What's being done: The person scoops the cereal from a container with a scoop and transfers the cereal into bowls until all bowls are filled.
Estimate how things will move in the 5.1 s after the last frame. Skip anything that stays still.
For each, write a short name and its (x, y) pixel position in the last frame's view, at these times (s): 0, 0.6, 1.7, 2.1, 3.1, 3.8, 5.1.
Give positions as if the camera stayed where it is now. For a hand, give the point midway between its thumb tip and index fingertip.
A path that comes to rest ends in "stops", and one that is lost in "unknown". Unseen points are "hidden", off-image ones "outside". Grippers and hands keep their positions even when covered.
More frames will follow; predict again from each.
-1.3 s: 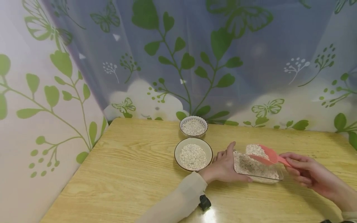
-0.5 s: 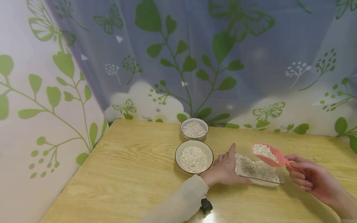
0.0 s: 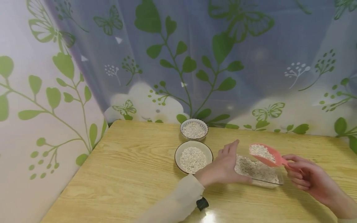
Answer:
pink plastic scoop: (271, 157) (269, 152) (242, 148) (231, 146) (204, 151) (205, 148) (260, 155)
left hand: (243, 156) (214, 149) (191, 151) (190, 152) (190, 153) (190, 153) (205, 146)
right hand: (281, 159) (279, 154) (253, 150) (242, 147) (212, 156) (216, 155) (269, 155)

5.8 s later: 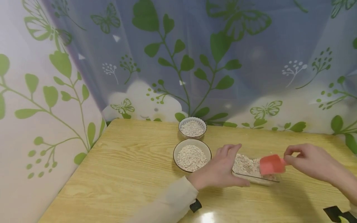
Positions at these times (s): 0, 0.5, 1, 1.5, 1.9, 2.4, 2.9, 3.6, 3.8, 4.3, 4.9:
pink plastic scoop: (274, 164) (276, 166) (274, 169) (261, 163) (251, 164) (251, 165) (265, 162) (273, 153) (272, 152) (270, 153) (259, 149)
left hand: (242, 159) (242, 156) (242, 158) (240, 158) (240, 158) (240, 157) (240, 157) (240, 157) (242, 157) (238, 153) (202, 150)
right hand: (278, 156) (275, 157) (272, 158) (267, 156) (258, 158) (259, 161) (276, 162) (283, 157) (282, 156) (281, 158) (271, 153)

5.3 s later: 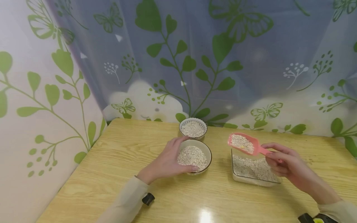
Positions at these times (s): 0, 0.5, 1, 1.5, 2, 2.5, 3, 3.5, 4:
pink plastic scoop: (249, 145) (227, 144) (205, 152) (203, 147) (204, 146) (203, 149) (212, 148) (244, 152) (270, 166)
left hand: (192, 149) (190, 152) (189, 152) (189, 152) (190, 152) (189, 152) (190, 151) (188, 152) (182, 153)
right hand: (261, 149) (236, 146) (214, 153) (213, 155) (215, 154) (214, 155) (222, 150) (255, 150) (278, 157)

